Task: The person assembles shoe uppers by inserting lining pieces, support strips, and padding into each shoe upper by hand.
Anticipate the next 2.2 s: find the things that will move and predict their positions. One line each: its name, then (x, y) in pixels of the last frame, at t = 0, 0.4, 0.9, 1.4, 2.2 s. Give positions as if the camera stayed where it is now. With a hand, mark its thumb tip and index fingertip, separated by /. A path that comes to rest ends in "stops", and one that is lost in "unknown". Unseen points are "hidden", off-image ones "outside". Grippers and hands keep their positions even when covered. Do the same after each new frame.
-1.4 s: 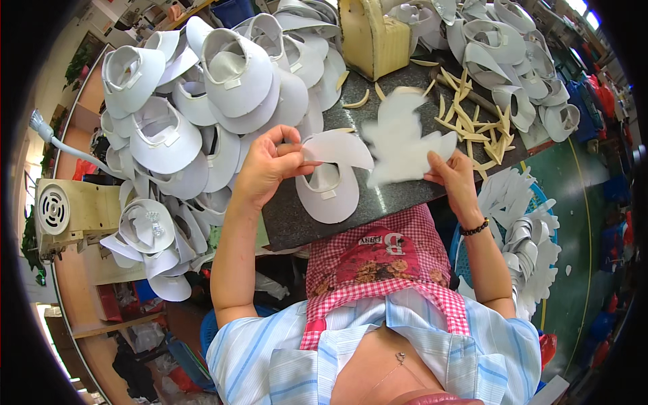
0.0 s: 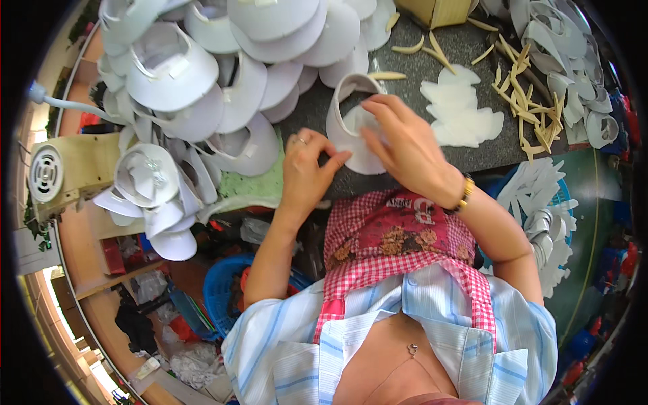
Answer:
white shoe upper: (356, 127) (375, 139) (358, 149) (374, 153) (388, 163)
white curved lining piece: (359, 119) (368, 132) (380, 152) (394, 175) (404, 205)
left hand: (343, 152)/(327, 151) (365, 189)/(353, 153) (346, 207)/(339, 178) (355, 204)/(356, 150) (371, 206)/(370, 161)
right hand: (369, 141)/(367, 117) (391, 182)/(374, 171) (382, 177)/(377, 172) (410, 197)/(408, 179) (405, 175)/(400, 168)

